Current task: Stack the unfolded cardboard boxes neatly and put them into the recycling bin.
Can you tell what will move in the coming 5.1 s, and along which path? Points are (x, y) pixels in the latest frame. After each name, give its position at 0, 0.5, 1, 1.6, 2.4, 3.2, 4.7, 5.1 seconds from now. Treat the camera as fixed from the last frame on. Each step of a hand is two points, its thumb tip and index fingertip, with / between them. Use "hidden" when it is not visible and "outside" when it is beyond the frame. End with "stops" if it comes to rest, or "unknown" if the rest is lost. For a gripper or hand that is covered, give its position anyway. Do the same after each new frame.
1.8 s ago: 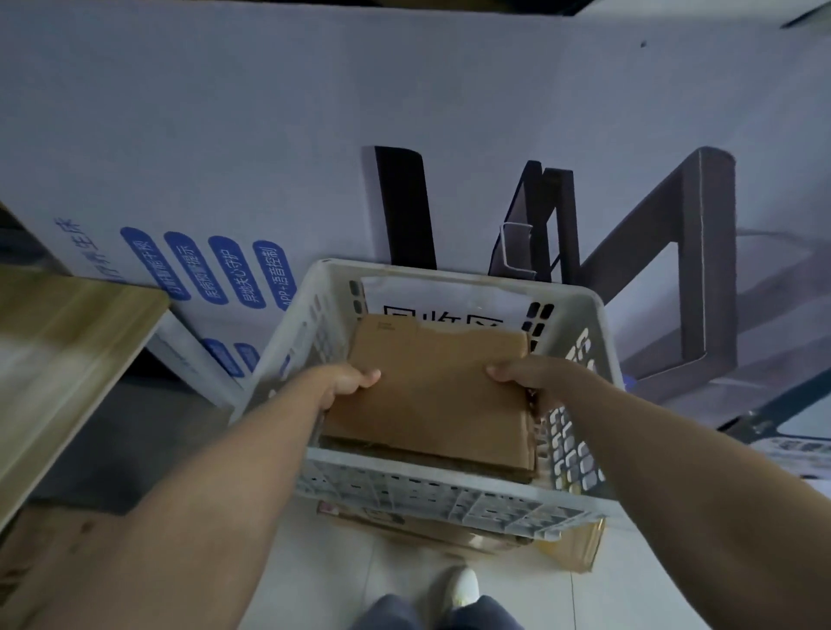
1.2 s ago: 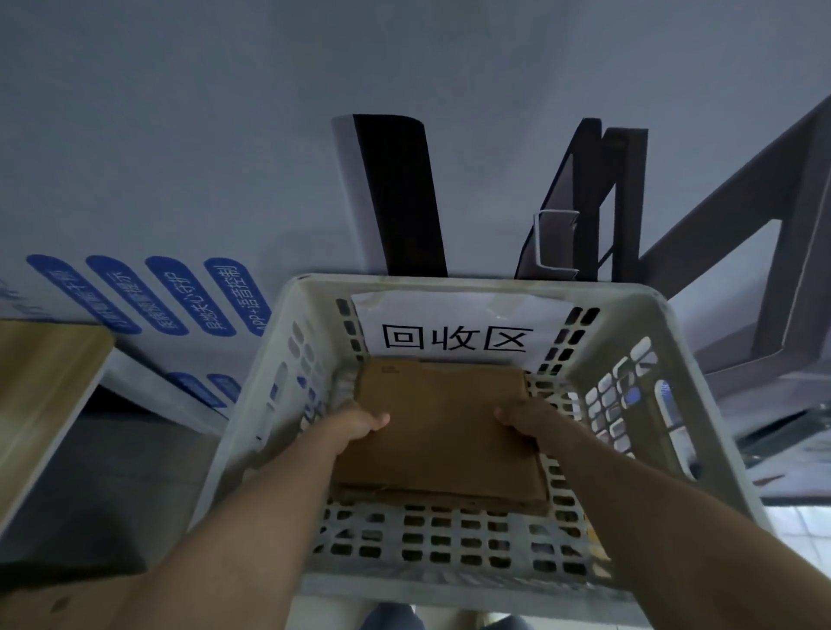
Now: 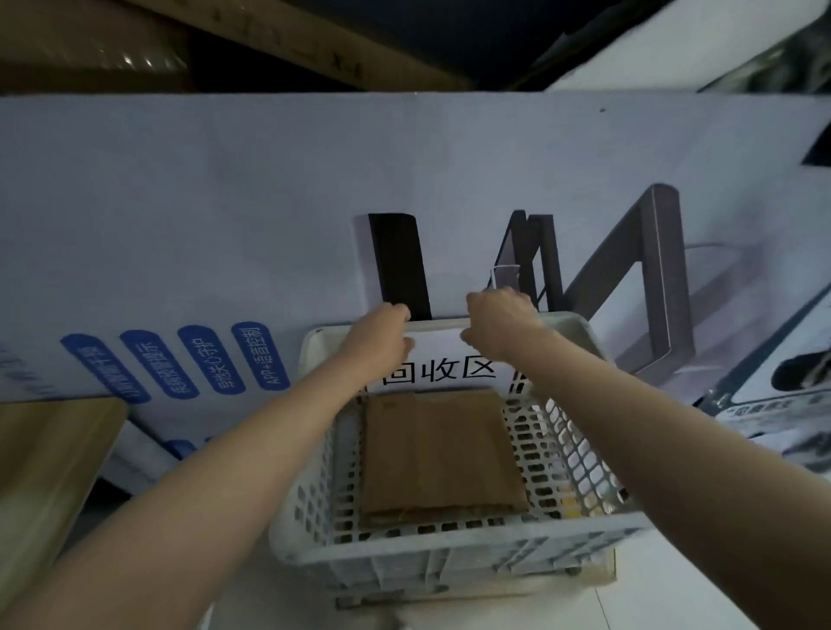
left hand: (413, 334)/(408, 320) (247, 474)/(243, 406) unknown
right hand: (469, 323)/(474, 309) (396, 432)/(404, 328) unknown

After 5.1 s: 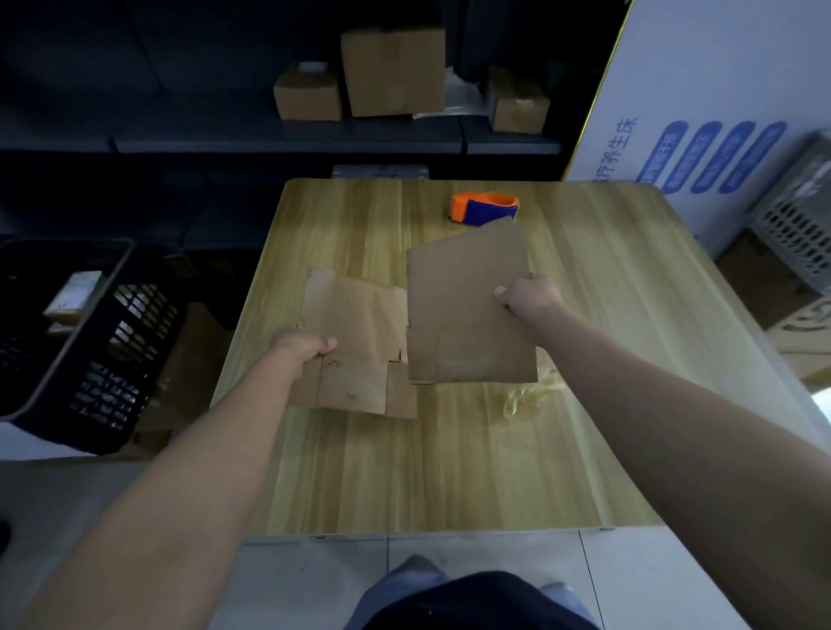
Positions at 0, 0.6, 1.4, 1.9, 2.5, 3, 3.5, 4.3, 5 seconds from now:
plain flattened cardboard box: (470, 307) (806, 276) outside outside outside outside outside outside outside
small flattened cardboard box with flaps: (356, 346) (616, 271) outside outside outside outside hidden hidden outside
left hand: (339, 346)/(320, 344) (617, 262)/(579, 253) outside outside outside outside outside outside outside/(801, 221)
right hand: (499, 284)/(509, 289) outside outside outside outside outside outside outside outside

